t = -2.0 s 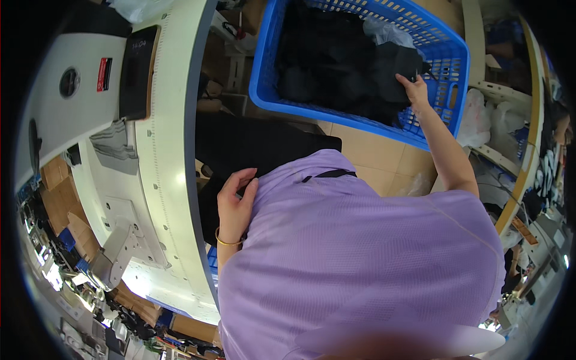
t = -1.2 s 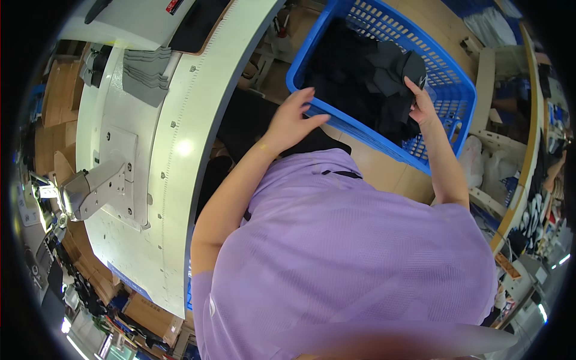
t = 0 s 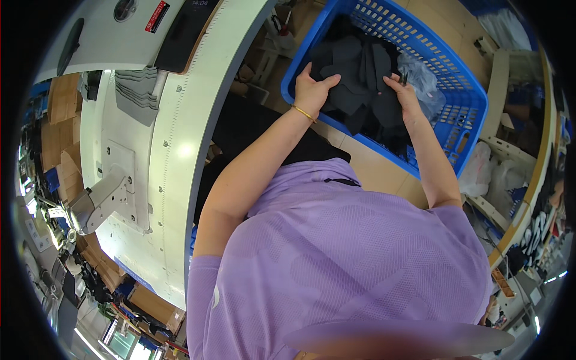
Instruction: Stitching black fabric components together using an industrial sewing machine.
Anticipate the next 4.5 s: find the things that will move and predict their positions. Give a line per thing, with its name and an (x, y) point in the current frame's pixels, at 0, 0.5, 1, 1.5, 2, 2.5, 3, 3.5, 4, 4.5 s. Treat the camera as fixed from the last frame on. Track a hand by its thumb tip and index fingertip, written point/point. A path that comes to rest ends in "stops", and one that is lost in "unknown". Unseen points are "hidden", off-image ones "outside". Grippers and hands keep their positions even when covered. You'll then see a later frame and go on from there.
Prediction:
pile of black fabric pieces: (358, 79) (351, 73) (354, 77) (201, 126) (147, 218) (146, 227) (148, 216) (146, 210) (148, 209) (127, 227)
metal thread snips: (404, 79) (394, 75) (400, 69) (357, 81) (152, 166) (179, 217) (168, 207) (127, 150) (110, 120) hidden
small stack of black fabric pieces: hidden hidden hidden hidden hidden hidden (138, 257) (138, 259) (137, 259) (133, 276)
left hand: (340, 76)/(326, 61) (339, 74)/(327, 58) (329, 74)/(338, 68) (184, 149)/(177, 125) (164, 234)/(154, 230) (158, 243)/(138, 261) (162, 220)/(137, 226) (161, 217)/(133, 225) (159, 221)/(140, 221) (138, 238)/(135, 216)
right hand: (385, 77)/(386, 76) (385, 72)/(381, 67) (381, 73)/(382, 71) (338, 85)/(328, 88) (162, 185)/(154, 177) (182, 213)/(156, 215) (165, 206)/(151, 210) (122, 166)/(122, 157) (108, 140)/(108, 129) (142, 218)/(128, 225)

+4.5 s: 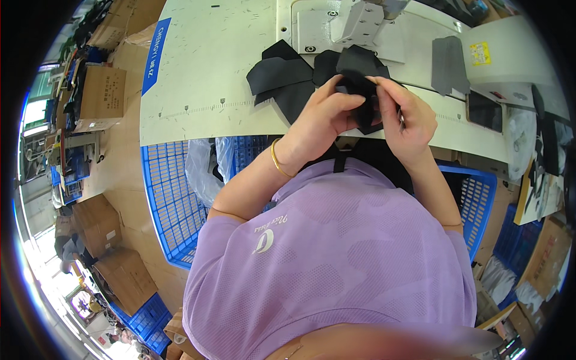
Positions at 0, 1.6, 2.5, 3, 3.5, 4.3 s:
pile of black fabric pieces: (353, 67) (353, 93) (360, 96) stops
metal thread snips: hidden (434, 79) (393, 71) (368, 67) (287, 68) (296, 60)
small stack of black fabric pieces: (283, 79) (283, 79) (283, 86) (281, 92) (272, 93) (270, 86)
left hand: (356, 93)/(369, 83) (338, 68)/(333, 61) (270, 86)/(257, 69) (277, 88)/(256, 70) (250, 73)/(244, 68) (257, 79)/(244, 76)
right hand: (376, 97)/(378, 81) (408, 73)/(405, 69) (307, 40)/(309, 32) (346, 64)/(357, 42) (292, 88)/(293, 63) (292, 61)/(278, 51)

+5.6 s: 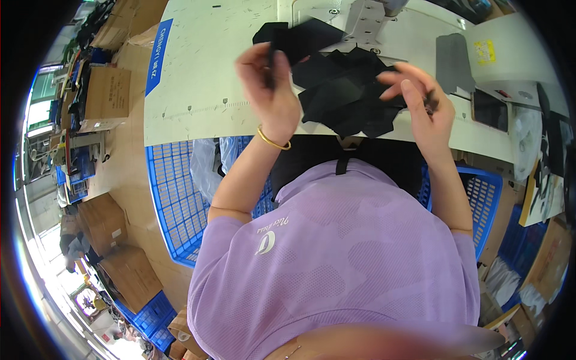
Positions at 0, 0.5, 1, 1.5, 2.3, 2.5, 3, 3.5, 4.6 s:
metal thread snips: (430, 102) (417, 74) (439, 81) (438, 69) (434, 42) (427, 45) (421, 53) (427, 61) (423, 67)
gray fabric strip: hidden hidden (460, 54) (436, 66) (368, 54) (347, 68) (352, 40) (363, 39) (323, 25)
black fabric piece: (304, 40) (359, 66) (362, 69) (358, 67) (380, 65) (373, 62) (360, 65) (361, 69) (366, 65)
left hand: (279, 55)/(265, 46) (303, 72)/(311, 48) (358, 74)/(347, 62) (339, 60)/(341, 52) (358, 49)/(361, 37) (350, 47)/(352, 45) (356, 44)/(353, 42) (360, 42)/(355, 42) (360, 35)/(354, 34)
right hand: (400, 91)/(398, 64) (383, 76)/(379, 57) (419, 64)/(416, 54) (435, 37)/(433, 24) (387, 43)/(397, 43) (379, 38)/(386, 41) (379, 46)/(381, 47) (383, 50)/(390, 58) (375, 47)/(386, 36)

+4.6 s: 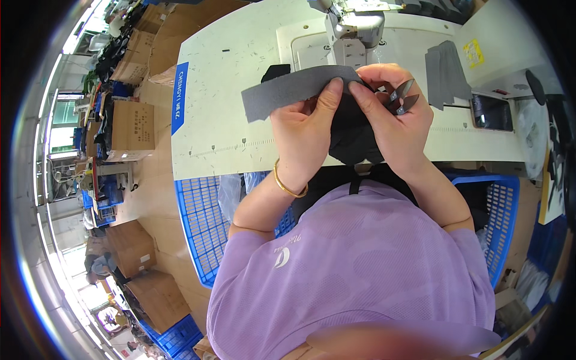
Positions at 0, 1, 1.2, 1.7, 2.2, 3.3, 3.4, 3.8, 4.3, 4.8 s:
gray fabric strip: (300, 86) (305, 96) (304, 92) (318, 80) (310, 83) (308, 89) (308, 89) (307, 89) (307, 92) (303, 81)
black fabric piece: (349, 106) (352, 105) (352, 106) (360, 100) (359, 103) (350, 106) (351, 106) (349, 104) (351, 102) (350, 95)
left hand: (339, 81)/(337, 78) (342, 77)/(341, 78) (342, 80)/(337, 75) (349, 91)/(339, 91) (359, 82)/(352, 86) (340, 74)/(343, 78) (341, 76)/(343, 78) (337, 74)/(339, 76) (325, 74)/(335, 71) (336, 69)/(335, 63)
right hand: (355, 88)/(362, 76) (361, 84)/(364, 79) (362, 83)/(364, 81) (372, 74)/(375, 74) (368, 78)/(370, 76) (367, 86)/(369, 81) (369, 85)/(371, 82) (364, 85)/(369, 81) (364, 82)/(369, 79) (365, 74)/(367, 75)

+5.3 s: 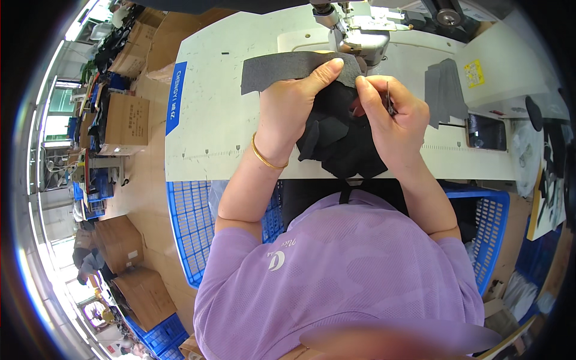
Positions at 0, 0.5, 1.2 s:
metal thread snips: (390, 101) (377, 84) (380, 65)
gray fabric strip: (297, 66) (294, 46) (295, 25)
black fabric piece: (335, 97) (326, 80) (322, 64)
left hand: (334, 60)/(333, 72) (328, 47)/(329, 54) (329, 34)/(330, 23)
right hand: (357, 85)/(359, 89) (349, 68)/(356, 79) (356, 55)/(354, 77)

